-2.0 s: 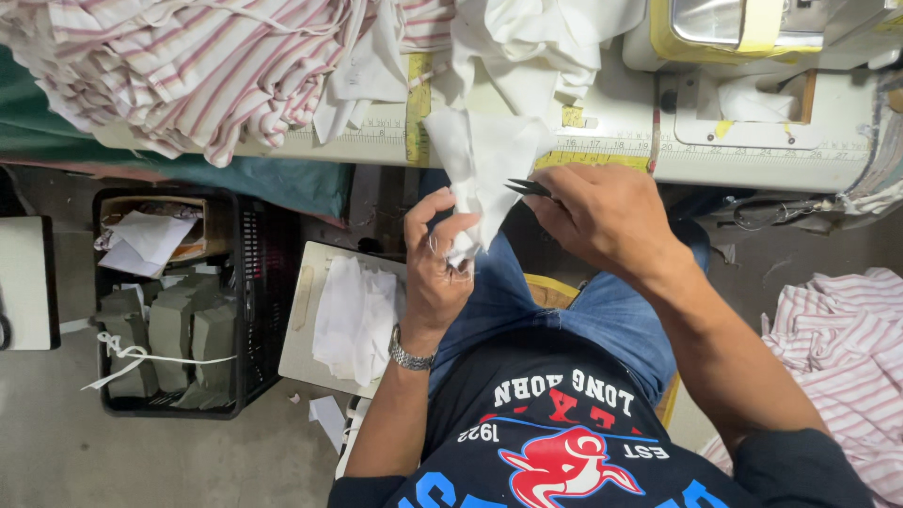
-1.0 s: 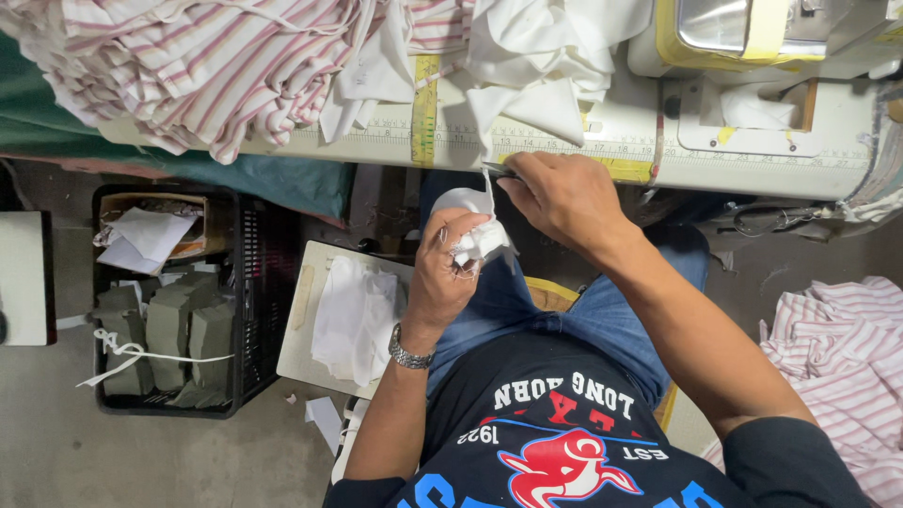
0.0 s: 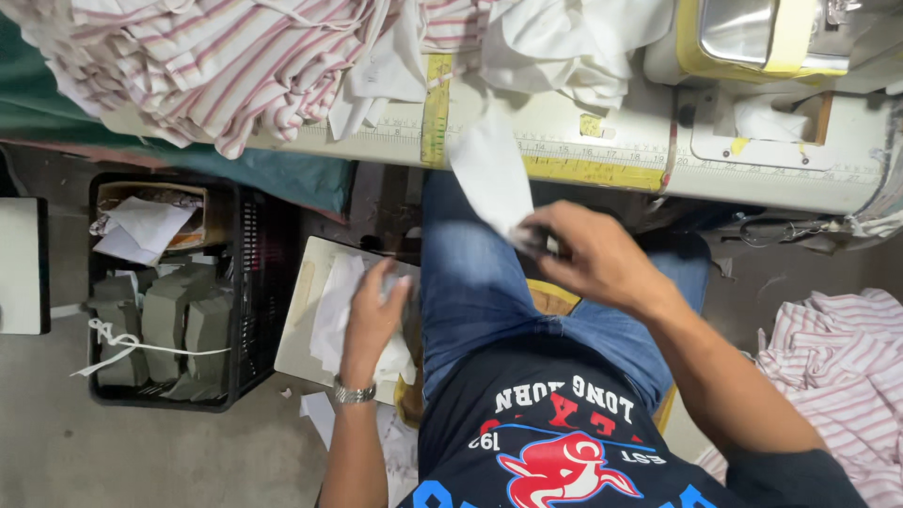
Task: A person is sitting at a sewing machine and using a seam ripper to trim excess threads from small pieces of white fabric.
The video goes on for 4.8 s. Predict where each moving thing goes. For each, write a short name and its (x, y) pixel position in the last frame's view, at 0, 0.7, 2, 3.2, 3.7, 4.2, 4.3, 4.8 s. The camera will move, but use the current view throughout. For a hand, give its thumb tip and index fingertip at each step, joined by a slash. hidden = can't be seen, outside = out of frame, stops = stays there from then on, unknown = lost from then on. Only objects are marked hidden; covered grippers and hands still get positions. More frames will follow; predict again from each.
black thread snips: (543, 240) (528, 237) (509, 261) (586, 184) (566, 170) (601, 188) (601, 188) (621, 200)
chain of white fabric pieces: (557, 49) (558, 115) (582, 138) (604, 61) (615, 44) stops
bunch of white fabric pieces: (491, 176) (468, 232) (480, 247) (537, 210) (494, 241) (363, 320) (367, 315) (371, 320)
bunch of white fabric pieces: hidden hidden hidden (583, 146) (555, 144) (565, 149) stops
left hand: (407, 289)/(392, 266) (483, 264)/(487, 256) (485, 290)/(479, 269) (524, 237)/(523, 239) (482, 271)/(477, 252) (361, 311)/(350, 294) (374, 300)/(354, 281) (497, 187)/(482, 153)
right hand: (537, 265)/(524, 228) (532, 260)/(531, 231) (511, 273)/(512, 259) (584, 209)/(589, 193) (573, 193)/(570, 177) (594, 199)/(603, 182) (594, 204)/(603, 184) (615, 217)/(610, 196)

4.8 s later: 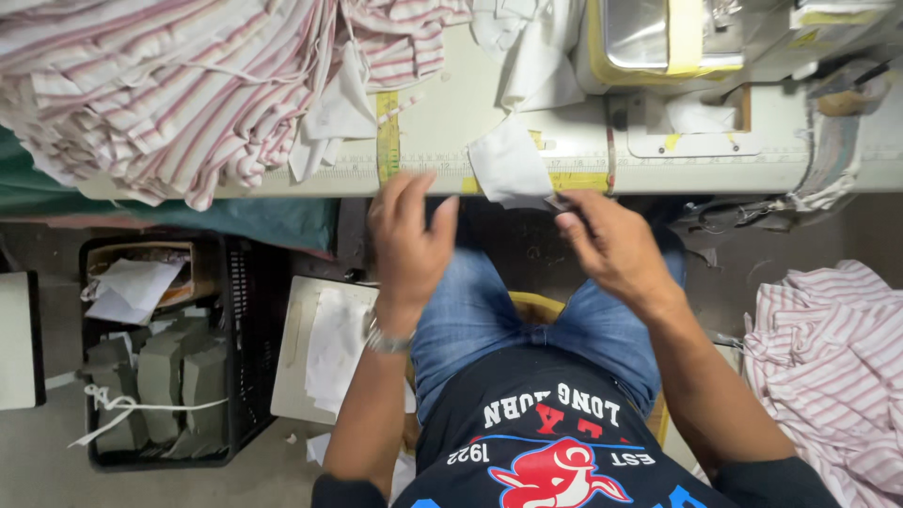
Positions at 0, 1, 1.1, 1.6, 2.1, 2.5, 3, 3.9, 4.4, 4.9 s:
black thread snips: (567, 206) (496, 229) (489, 228) (513, 194) (536, 178) (499, 212) (524, 192) (515, 215) (493, 218) (510, 195)
chain of white fabric pieces: (540, 56) (520, 99) (519, 94) (521, 84) (507, 86) (488, 89) (491, 82) (494, 78) (492, 104) (493, 97)
bunch of white fabric pieces: (511, 167) (471, 240) (476, 227) (496, 252) (476, 225) (477, 254) (479, 239) (480, 230) (469, 251) (464, 244)
left hand: (451, 209)/(432, 180) (481, 248)/(469, 206) (492, 227)/(490, 196) (491, 262)/(489, 245) (485, 231)/(481, 216) (484, 250)/(477, 217) (483, 284)/(486, 245) (495, 255)/(490, 220) (476, 254)/(467, 209) (469, 311)/(481, 242)
right hand: (563, 223)/(558, 204) (500, 246)/(499, 227) (501, 246)/(499, 231) (520, 210)/(517, 195) (543, 199)/(542, 187) (506, 224)/(503, 207) (532, 206)/(526, 194) (524, 227)/(517, 215) (501, 233)/(498, 217) (518, 214)/(520, 195)

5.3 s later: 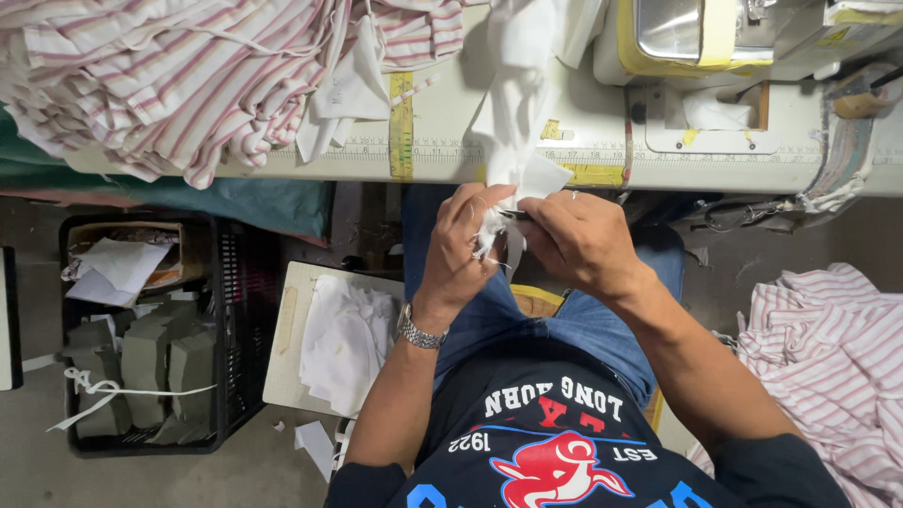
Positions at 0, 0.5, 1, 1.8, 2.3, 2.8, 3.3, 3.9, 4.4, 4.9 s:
black thread snips: (515, 214) (520, 181) (578, 164) (616, 182) (614, 186) (494, 227) (513, 199) (484, 229) (508, 195) (530, 180)
chain of white fabric pieces: (519, 78) (520, 82) (517, 108) (517, 108) (536, 59) (529, 81) (529, 81) (526, 108) (525, 94) (513, 103)
bunch of white fabric pieces: (497, 229) (491, 239) (380, 315) (356, 330) stops
bunch of white fabric pieces: hidden hidden hidden hidden (506, 198) (464, 245) (473, 203) (485, 218) (484, 248) (476, 220)
left hand: (501, 232)/(507, 197) (496, 250)/(500, 225) (376, 333)/(361, 304) (378, 308)/(335, 278) (502, 213)/(501, 204) (469, 268)/(471, 258) (474, 229)/(465, 232) (498, 231)/(489, 196) (485, 258)/(487, 243) (484, 232)/(481, 219)
right hand: (529, 229)/(524, 215) (529, 202)/(528, 190) (578, 182)/(579, 166) (617, 201)/(610, 182) (609, 208)/(604, 183) (498, 244)/(498, 222) (522, 221)/(516, 206) (498, 242)/(493, 226) (518, 213)/(515, 194) (535, 202)/(535, 187)

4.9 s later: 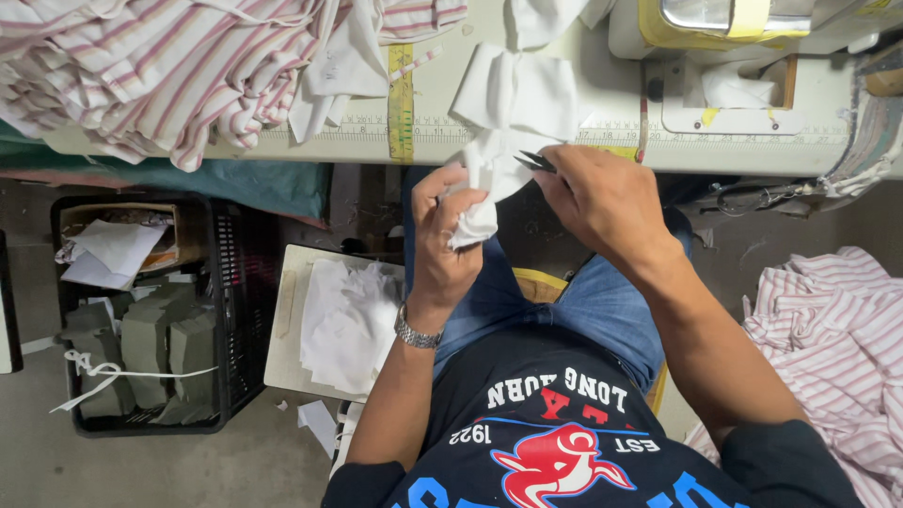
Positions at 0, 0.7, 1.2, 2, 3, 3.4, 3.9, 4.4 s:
black thread snips: (538, 162) (537, 161) (495, 206) (583, 182) (558, 159) (516, 172) (562, 117) (560, 185)
chain of white fabric pieces: (522, 78) (541, 56) (540, 92) (553, 53) (553, 53) (553, 53) (546, 61) (539, 101)
bunch of white fabric pieces: (480, 205) (486, 202) (487, 202) (465, 217) (498, 212) (490, 238) (373, 305) (351, 318)
left hand: (488, 218)/(486, 204) (488, 226)/(486, 212) (503, 215)/(499, 171) (464, 224)/(458, 212) (500, 241)/(499, 222) (491, 265)/(491, 242) (373, 328)/(356, 307) (436, 284)/(411, 245)
right hand: (543, 186)/(543, 170) (544, 186)/(545, 168) (511, 219)/(502, 204) (576, 207)/(582, 171) (559, 187)/(562, 167) (530, 188)/(532, 184) (546, 139)/(553, 87) (536, 207)/(529, 180)

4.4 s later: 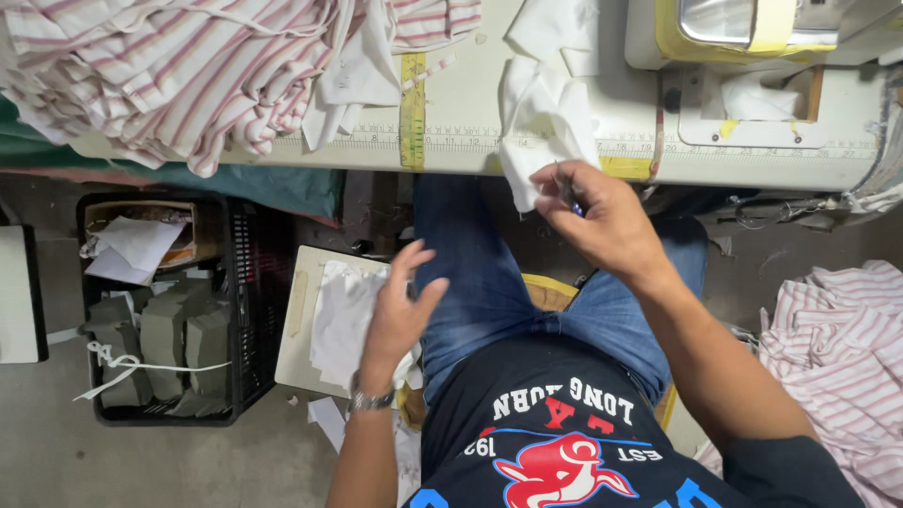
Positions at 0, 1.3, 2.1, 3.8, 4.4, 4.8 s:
black thread snips: (570, 193) (517, 182) (546, 164) hidden hidden hidden
chain of white fabric pieces: (547, 113) (541, 95) (545, 110) (639, 161) (650, 120) (653, 121)
left hand: (444, 289)/(419, 249) (495, 196)/(502, 187) (504, 221)/(508, 216) (552, 157)/(568, 149) (553, 162)/(570, 153) (558, 162)/(576, 154)
right hand: (545, 215)/(539, 188) (523, 204)/(523, 187) (547, 190)/(555, 171) unknown

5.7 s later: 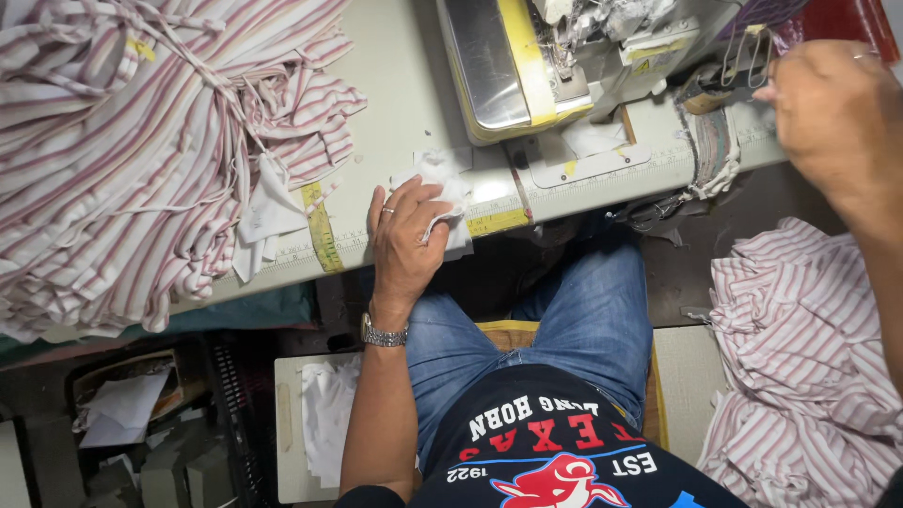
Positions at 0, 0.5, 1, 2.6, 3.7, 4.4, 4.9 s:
chain of white fabric pieces: (439, 195) (437, 196) (449, 208) hidden (326, 440) stops
left hand: (441, 230)/(452, 220) (445, 231)/(449, 222) (446, 241)/(447, 209) (445, 456)/(494, 385) (149, 40)/(179, 71) (37, 32)/(56, 52) (86, 60)/(59, 31)
right hand: (772, 91)/(781, 82) (485, 191)/(480, 184) (465, 210)/(460, 202) (635, 2)/(623, 26) (420, 197)/(401, 191) (250, 122)/(248, 111) (201, 41)/(215, 23)

